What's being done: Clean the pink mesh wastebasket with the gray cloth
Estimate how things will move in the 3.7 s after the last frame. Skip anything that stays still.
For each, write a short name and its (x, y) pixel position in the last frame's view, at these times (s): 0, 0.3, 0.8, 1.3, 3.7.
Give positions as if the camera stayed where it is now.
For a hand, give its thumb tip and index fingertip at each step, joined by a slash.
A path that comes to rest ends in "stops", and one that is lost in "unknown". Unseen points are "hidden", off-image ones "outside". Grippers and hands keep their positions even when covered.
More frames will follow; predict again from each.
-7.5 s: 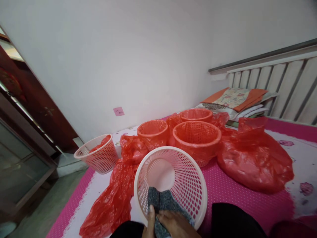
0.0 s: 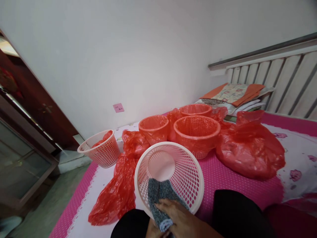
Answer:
gray cloth: (162, 200) (165, 202) (174, 201) (171, 200) (178, 168)
left hand: (169, 223)/(164, 201) (169, 220)/(164, 197) (167, 214)/(162, 196) (160, 206)/(152, 192) (162, 205)/(162, 201)
right hand: (171, 223)/(156, 207) (171, 232)/(156, 212) (178, 222)/(172, 216) (176, 205)/(169, 201) (178, 174)/(172, 163)

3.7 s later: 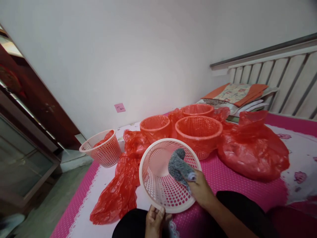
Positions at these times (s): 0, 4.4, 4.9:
gray cloth: (180, 168) hidden (161, 186)
left hand: (163, 205)/(163, 201) (162, 204)/(161, 194) (162, 204)/(160, 195)

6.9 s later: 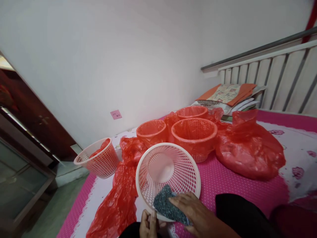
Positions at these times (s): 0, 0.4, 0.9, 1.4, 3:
pink mesh wastebasket: (168, 179) (167, 178) (168, 178) (166, 176) (177, 189)
gray cloth: (169, 204) (168, 202) (167, 208) (163, 205) (167, 168)
left hand: (155, 209)/(156, 215) (154, 207)/(154, 211) (156, 209)/(158, 214) (159, 205)/(160, 202) (176, 222)/(175, 210)
right hand: (189, 229)/(167, 203) (183, 220)/(167, 200) (173, 222)/(165, 212) (175, 220)/(159, 201) (174, 175)/(164, 165)

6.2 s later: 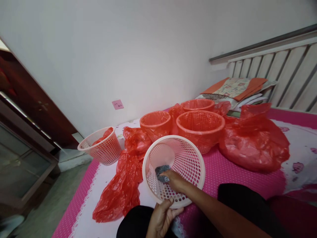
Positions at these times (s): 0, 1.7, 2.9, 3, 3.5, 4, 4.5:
gray cloth: hidden hidden (179, 185) (180, 185) (178, 185) (172, 186) (172, 186)
left hand: (173, 197)/(172, 186) (164, 188)/(174, 189) (160, 187)/(170, 185) (159, 187)/(169, 184) (160, 186)/(167, 184) (169, 190)/(173, 189) (167, 190)/(174, 188)

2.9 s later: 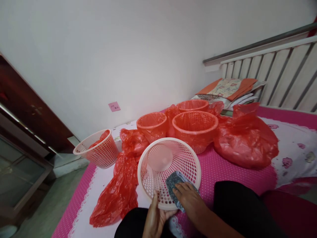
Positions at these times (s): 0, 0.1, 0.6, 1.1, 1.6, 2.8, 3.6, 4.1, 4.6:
gray cloth: (177, 186) (177, 185) (176, 186) (169, 187) (170, 187) (162, 170) (163, 166) (161, 168) hidden
left hand: (157, 188)/(168, 186) (157, 188)/(167, 185) (157, 187)/(165, 185) (166, 191)/(170, 189) (164, 190)/(172, 189) (172, 200)/(170, 186) (173, 199)/(171, 186) stops
right hand: (178, 194)/(172, 190) (178, 194)/(172, 189) (179, 196)/(172, 190) (174, 210)/(162, 191) (181, 201)/(166, 188) (167, 185)/(158, 172) (159, 175)/(161, 169) (158, 175)/(159, 169) unknown

